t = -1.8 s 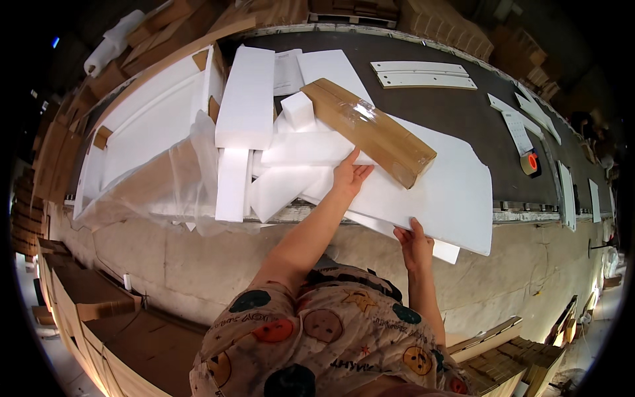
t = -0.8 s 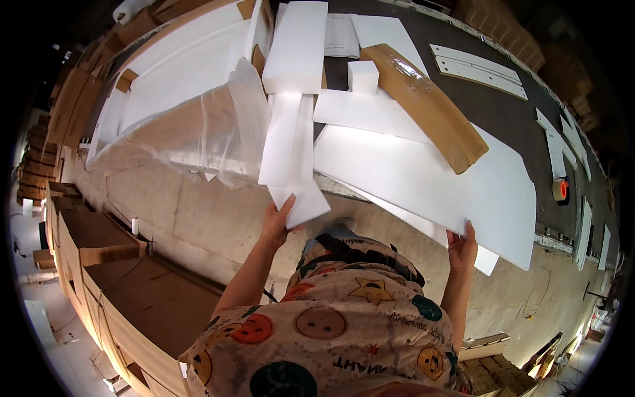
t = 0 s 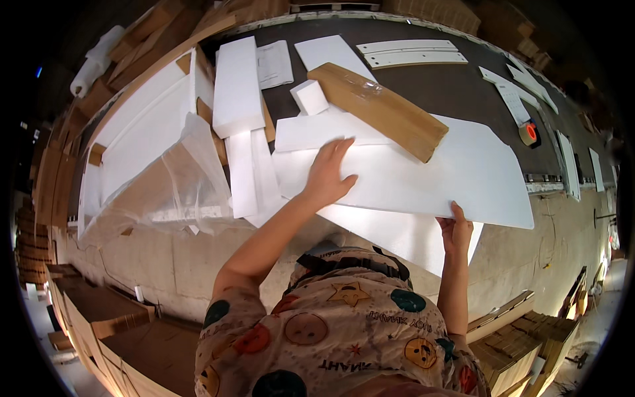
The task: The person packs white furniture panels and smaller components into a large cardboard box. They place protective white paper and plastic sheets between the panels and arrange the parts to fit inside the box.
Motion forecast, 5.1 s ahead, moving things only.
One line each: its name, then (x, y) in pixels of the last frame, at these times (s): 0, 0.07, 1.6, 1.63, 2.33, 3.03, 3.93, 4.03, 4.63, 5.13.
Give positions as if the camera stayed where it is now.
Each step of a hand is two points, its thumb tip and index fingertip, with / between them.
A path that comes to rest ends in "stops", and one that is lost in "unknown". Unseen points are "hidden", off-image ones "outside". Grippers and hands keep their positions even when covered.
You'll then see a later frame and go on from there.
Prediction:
large white foam sheet: (412, 179) (415, 180) (298, 117) (277, 117) (113, 140) (137, 156) (140, 148) (142, 147) (139, 137) (139, 137)
left hand: (350, 180)/(349, 155) (364, 161)/(367, 129) (300, 180)/(312, 169) (264, 167)/(279, 160) (96, 184)/(104, 194) (122, 201)/(117, 184) (135, 173)/(127, 159) (140, 174)/(134, 157) (137, 175)/(134, 160) (188, 167)/(189, 160)
right hand: (457, 204)/(456, 201) (456, 205)/(455, 202) (439, 188)/(425, 176) (417, 181)/(401, 169) (190, 82)/(207, 65) (193, 129)/(203, 114) (184, 140)/(186, 125) (183, 138)/(187, 123) (150, 124)/(152, 113) (364, 312)/(371, 307)

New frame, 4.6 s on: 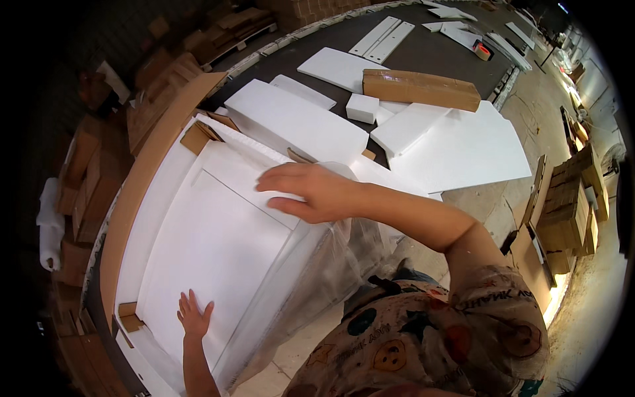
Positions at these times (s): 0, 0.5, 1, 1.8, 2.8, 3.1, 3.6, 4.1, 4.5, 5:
left hand: (210, 307)/(189, 294) (374, 220)/(367, 212) (517, 201)/(515, 199) (557, 157)/(554, 157) (552, 96)/(551, 97) (544, 80)/(543, 81) (536, 53)/(536, 55) (521, 43)/(519, 45) (517, 40)/(515, 42) (514, 36)/(513, 40)
right hand: (274, 207)/(261, 191) (516, 225)/(516, 219) (537, 217)/(539, 212) (551, 226)/(550, 230) (556, 160)/(557, 163) (553, 104)/(552, 106) (549, 94)/(549, 97) (535, 51)/(535, 53) (532, 51)/(530, 54) (535, 48)/(533, 48)

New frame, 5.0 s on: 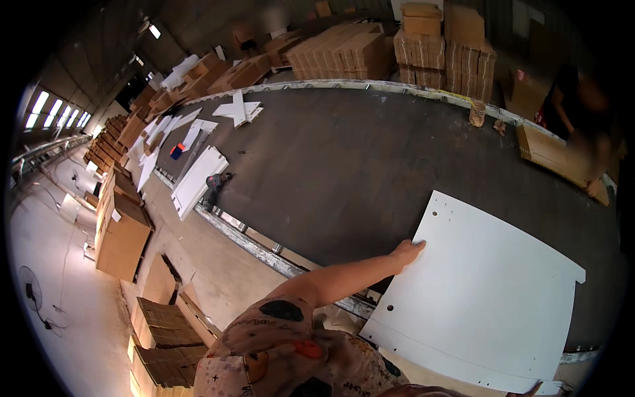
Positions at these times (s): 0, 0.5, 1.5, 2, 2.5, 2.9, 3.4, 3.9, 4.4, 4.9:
white furniture panel with legs: (481, 293) (448, 290) (135, 225) (119, 236) (139, 217) (137, 220) (129, 211) (122, 198) (122, 181) (127, 165)
left hand: (425, 244)/(418, 251) (357, 227)/(360, 237) (147, 302)/(149, 292) (134, 316)/(133, 312) (121, 291)/(121, 286) (122, 279)/(120, 273) (116, 259)/(117, 253) (108, 228)/(109, 224) (111, 216)/(112, 213) (118, 183)/(119, 181)
right hand: (536, 380)/(536, 373) outside/(528, 395) (173, 168)/(174, 159) (148, 196)/(146, 203) (158, 202)/(154, 205) (158, 185)/(156, 190) (147, 171)/(147, 176) (139, 163)/(140, 167) (133, 154)/(134, 157) (130, 143)/(133, 144)

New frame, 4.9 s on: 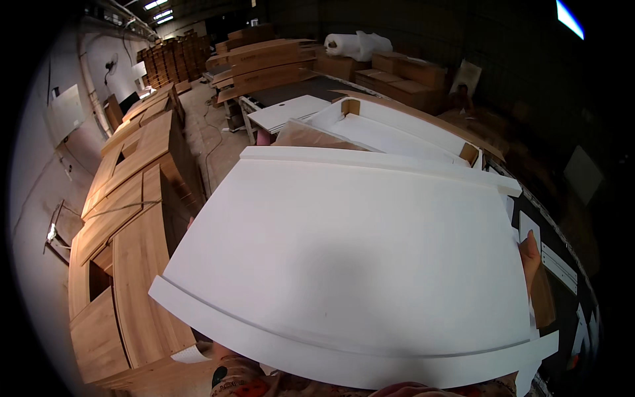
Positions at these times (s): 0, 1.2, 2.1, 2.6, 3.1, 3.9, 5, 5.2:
white furniture panel with legs: (357, 258) (390, 166) (400, 163) (398, 158) (402, 148) (397, 157) stops
left hand: (218, 267)/(231, 265) (327, 117)/(325, 123) (337, 122)/(339, 118) (394, 160)/(416, 151) (392, 171)/(412, 164) (357, 180)/(375, 175) (440, 191)/(447, 184) (439, 190)/(446, 184)
right hand: (530, 240)/(510, 240) (488, 166)/(481, 170) (466, 164)/(460, 168) (462, 166)/(456, 170) (475, 184)/(467, 194) (480, 182)/(481, 184) (509, 273)/(509, 276) (508, 289)/(510, 298)

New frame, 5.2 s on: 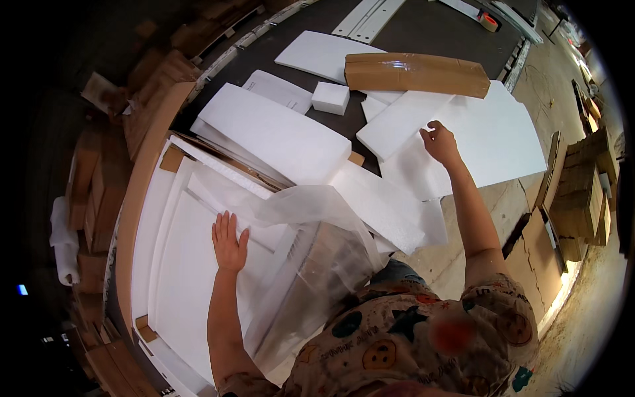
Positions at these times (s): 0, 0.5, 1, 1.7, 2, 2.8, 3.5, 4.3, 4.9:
thick white foam strip: (402, 121) (407, 123) (412, 119) (237, 206) (238, 192) (236, 193) (233, 194) (230, 202) (230, 202)
left hand: (246, 231)/(233, 215) (247, 231)/(234, 214) (248, 229)/(234, 213) (255, 220)/(241, 209) (233, 219)/(220, 209) (248, 223)/(233, 205) (247, 222)/(222, 208) (260, 231)/(227, 212) (261, 233)/(227, 213)
right hand: (419, 129)/(428, 124) (423, 124)/(419, 131) (442, 105)/(446, 122) (262, 190)/(265, 172) (253, 182)/(258, 171) (242, 216)/(227, 200) (239, 220)/(229, 200) (257, 65)/(235, 54) (250, 61)/(233, 52)

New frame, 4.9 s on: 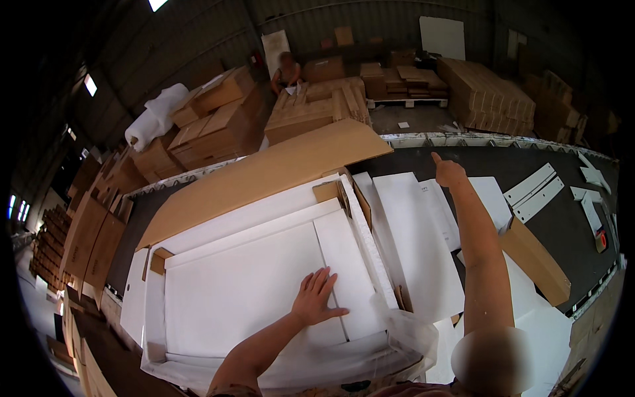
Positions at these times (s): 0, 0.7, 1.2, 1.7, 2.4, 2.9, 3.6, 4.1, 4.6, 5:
translucent plastic sheet: (342, 367) (342, 367) (342, 367) (342, 367) (342, 367) (342, 367) (342, 367) (320, 359) (312, 359) (303, 368)
left hand: (345, 312)/(334, 275) (346, 312)/(334, 276) (344, 305)/(334, 271) (344, 295)/(334, 262) (371, 337)/(351, 321) (377, 343)/(359, 351) (306, 390)/(305, 390) (193, 379)/(180, 375) (198, 395)/(198, 386) outside/(162, 392)
right hand: (444, 175)/(435, 152) (448, 200)/(437, 171) (487, 310)/(488, 301) (471, 396)/(479, 389) (535, 281)/(551, 248) (532, 269)/(545, 242) (456, 342)/(457, 323) (388, 384)/(408, 358) outside (438, 360)/(446, 341)

